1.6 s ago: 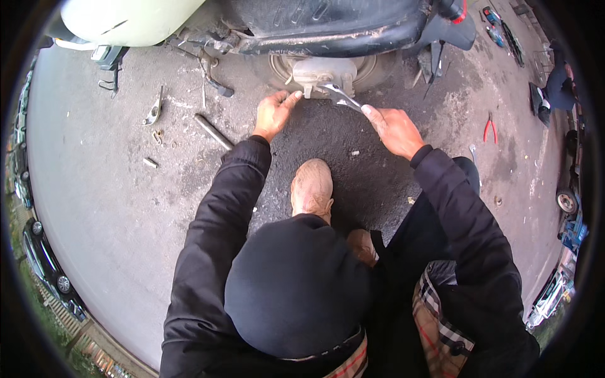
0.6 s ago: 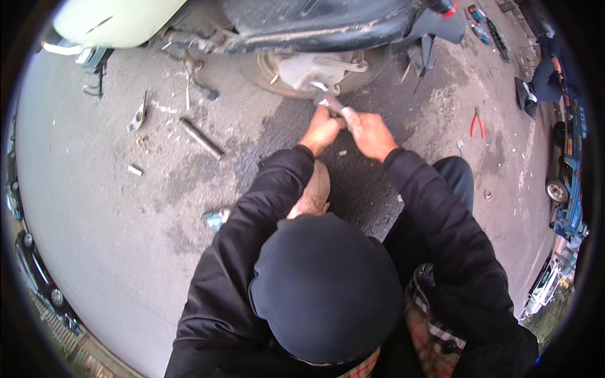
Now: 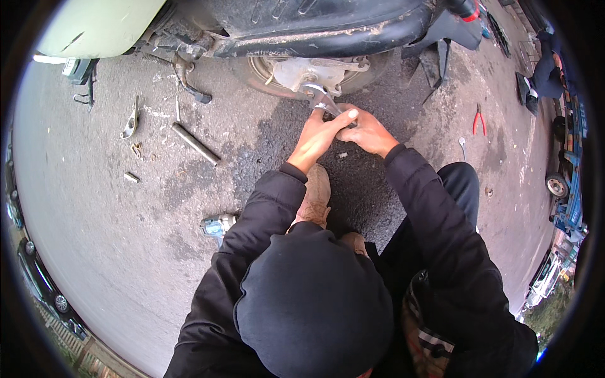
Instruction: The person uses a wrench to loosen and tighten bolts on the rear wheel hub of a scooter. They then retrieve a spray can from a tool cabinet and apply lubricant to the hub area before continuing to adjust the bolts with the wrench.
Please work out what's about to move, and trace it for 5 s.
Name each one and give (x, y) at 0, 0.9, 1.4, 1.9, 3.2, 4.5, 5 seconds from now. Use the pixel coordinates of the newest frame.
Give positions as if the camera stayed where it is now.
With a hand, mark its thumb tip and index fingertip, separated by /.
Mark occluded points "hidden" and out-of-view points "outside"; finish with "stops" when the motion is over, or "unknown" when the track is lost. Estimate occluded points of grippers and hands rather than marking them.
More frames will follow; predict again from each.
silver adjustable wrench: (337, 112) (332, 115) (328, 116) (333, 111) (292, 117) (263, 112) (270, 118)
thin screwdriver: hidden hidden (348, 112) (357, 108) (358, 98) (366, 89) (364, 89)
left hand: (350, 113)/(334, 112) (341, 110)/(334, 120) (339, 109)/(347, 111) (345, 104)/(353, 107) (296, 129)/(292, 127) (252, 129)/(247, 128) (265, 138)/(258, 141)
right hand: (341, 131)/(337, 113) (341, 135)/(331, 128) (333, 125)/(334, 110) (345, 114)/(339, 105) (345, 94)/(367, 114) (356, 93)/(374, 93) (344, 89)/(353, 108)

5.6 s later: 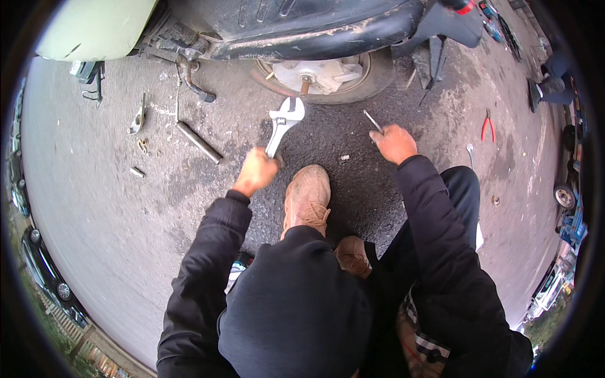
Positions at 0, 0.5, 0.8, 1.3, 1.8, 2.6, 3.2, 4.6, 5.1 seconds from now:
silver adjustable wrench: (275, 140) (349, 164) (381, 159) (381, 169) (382, 168) (382, 167) (380, 161) (339, 158) (302, 157)
thin screwdriver: (380, 129) (369, 152) (360, 169) (340, 192) stops
left hand: (276, 160)/(273, 164) (356, 182)/(356, 188) (357, 166)/(352, 179) (269, 58)/(300, 75) (266, 68)/(282, 79) (315, 98)/(336, 91) (348, 86)/(351, 91) (324, 125)/(339, 131) (321, 137)/(327, 146)
right hand: (372, 133)/(382, 138) (352, 144)/(358, 151) (372, 157)/(371, 159) (362, 71)/(356, 83) (354, 82)/(329, 87) (378, 173)/(388, 161) (379, 166)/(387, 158) (345, 158)/(342, 164) (317, 165)/(318, 144)

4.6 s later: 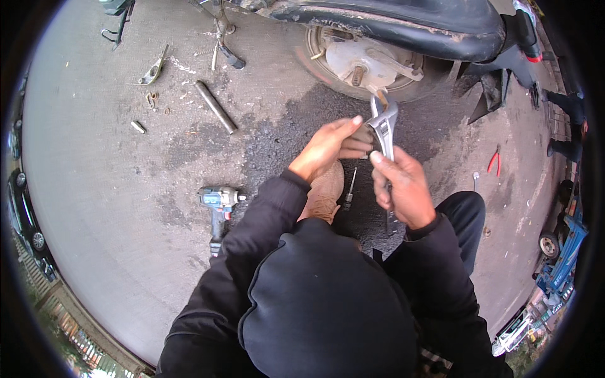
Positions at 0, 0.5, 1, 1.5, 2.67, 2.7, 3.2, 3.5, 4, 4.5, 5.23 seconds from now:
silver adjustable wrench: (388, 151) (343, 142) (320, 119) (316, 94) (319, 92) (319, 92) (343, 100) (308, 92) (313, 67) (307, 71) (333, 99)
thin screwdriver: (351, 191) (351, 191) (351, 191) (351, 191) (405, 101) (403, 100) (395, 103) (400, 106) (399, 100) (395, 99) (400, 107)
left hand: (357, 119)/(366, 129) (354, 130)/(354, 141) (343, 111)/(334, 130) (334, 104)/(320, 98) (334, 98)/(317, 97) (333, 98)/(317, 96) (358, 110)/(345, 107) (316, 107)/(301, 103) (317, 76)/(306, 68) (325, 80)/(316, 74) (342, 115)/(334, 112)
right hand: (377, 155)/(371, 161) (342, 156)/(346, 136) (356, 145)/(361, 132) (376, 99)/(379, 97) (408, 110)/(414, 108) (407, 109)/(412, 107) (393, 108)/(403, 112) (397, 110)/(406, 111) (403, 105)/(407, 105) (399, 108)/(403, 108) (391, 109)/(410, 117)

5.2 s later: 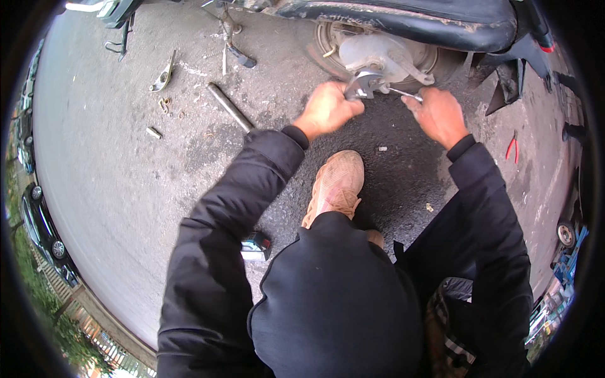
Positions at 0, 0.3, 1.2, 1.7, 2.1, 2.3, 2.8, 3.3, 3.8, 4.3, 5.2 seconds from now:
silver adjustable wrench: (348, 94) (356, 105) (369, 108) (362, 115) (369, 122) (367, 121) (345, 108) (365, 118) (358, 127) (362, 153) (410, 139)
thin screwdriver: (416, 97) (405, 107) (378, 100) (365, 98) (350, 121) (347, 113) (376, 121) (347, 110) (367, 132) (347, 111) (314, 78)
left hand: (358, 108)/(350, 105) (366, 116)/(364, 115) (381, 113)/(380, 114) (360, 115)/(362, 137) (365, 122)/(371, 132) (365, 126)/(370, 135) (348, 111)/(340, 127) (365, 122)/(360, 142) (358, 130)/(352, 134) (353, 137)/(350, 131) (316, 83)/(309, 84)
right hand: (407, 99)/(427, 106) (393, 104)/(407, 115) (370, 111)/(368, 102) (367, 110)/(366, 114) (354, 106)/(349, 124) (352, 106)/(346, 124) (376, 117)/(371, 129) (345, 112)/(340, 113) (359, 138)/(352, 128) (358, 160)/(353, 144) (403, 137)/(396, 153)

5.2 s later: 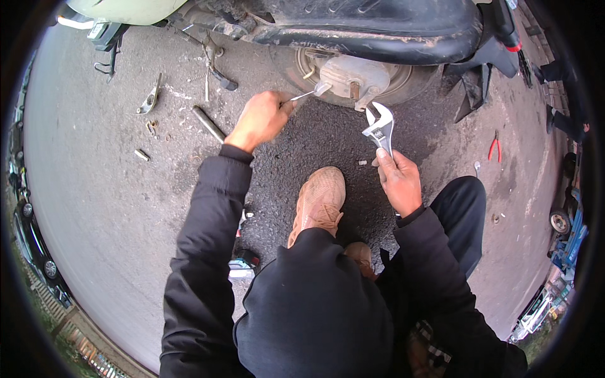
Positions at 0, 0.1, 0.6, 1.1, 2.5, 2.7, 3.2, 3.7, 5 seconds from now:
silver adjustable wrench: (387, 151) (388, 152) (396, 134) (393, 114) (367, 114) (368, 112) (364, 115) (373, 125) (371, 123)
thin screwdriver: (292, 99) (294, 92) (303, 88) (305, 90) hidden hidden hidden (313, 114) (314, 122)
silver drum brake hub plate: (354, 77) (354, 77) (355, 76) (356, 77) (344, 79) (343, 77) (343, 78) (341, 84) (338, 83)
left hand: (294, 104)/(288, 104) (292, 98)/(288, 95) (304, 97)/(302, 88) (302, 99)/(290, 93) (386, 138)/(383, 131) (384, 133)/(386, 128) (362, 128)/(362, 122) (296, 126)/(300, 120) (303, 138)/(304, 128)
right hand: (380, 150)/(374, 166) (382, 150)/(376, 165) (390, 135)/(396, 146) (389, 118)/(405, 129) (361, 117)/(375, 131) (362, 115)/(376, 131) (357, 116)/(365, 132) (364, 125)/(377, 139) (364, 125)/(379, 140)

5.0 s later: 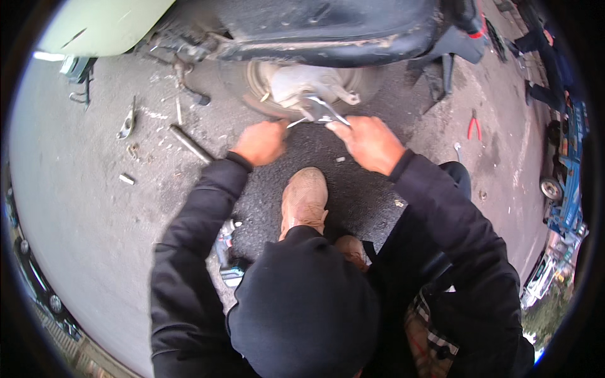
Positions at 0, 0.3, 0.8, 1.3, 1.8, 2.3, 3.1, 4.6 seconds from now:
silver adjustable wrench: (343, 121) (337, 152) (372, 152) (375, 154) (350, 118) (337, 121) (330, 116) (325, 121)
thin screwdriver: (288, 126) (227, 162) (300, 133) (301, 122) (301, 121) (303, 123) (298, 121) hidden
left hand: (280, 142)/(279, 133) (222, 177)/(220, 170) (307, 135)/(307, 139) (306, 125)/(300, 126) (315, 123)/(315, 119) (311, 126)/(304, 126) (300, 125)/(295, 123) (336, 133)/(338, 129)
right hand: (336, 125)/(353, 136) (336, 155)/(355, 157) (362, 154)/(377, 167) (363, 155)/(379, 169) (350, 124)/(365, 137) (332, 125)/(343, 139) (321, 117)/(325, 119) (318, 124)/(324, 130)

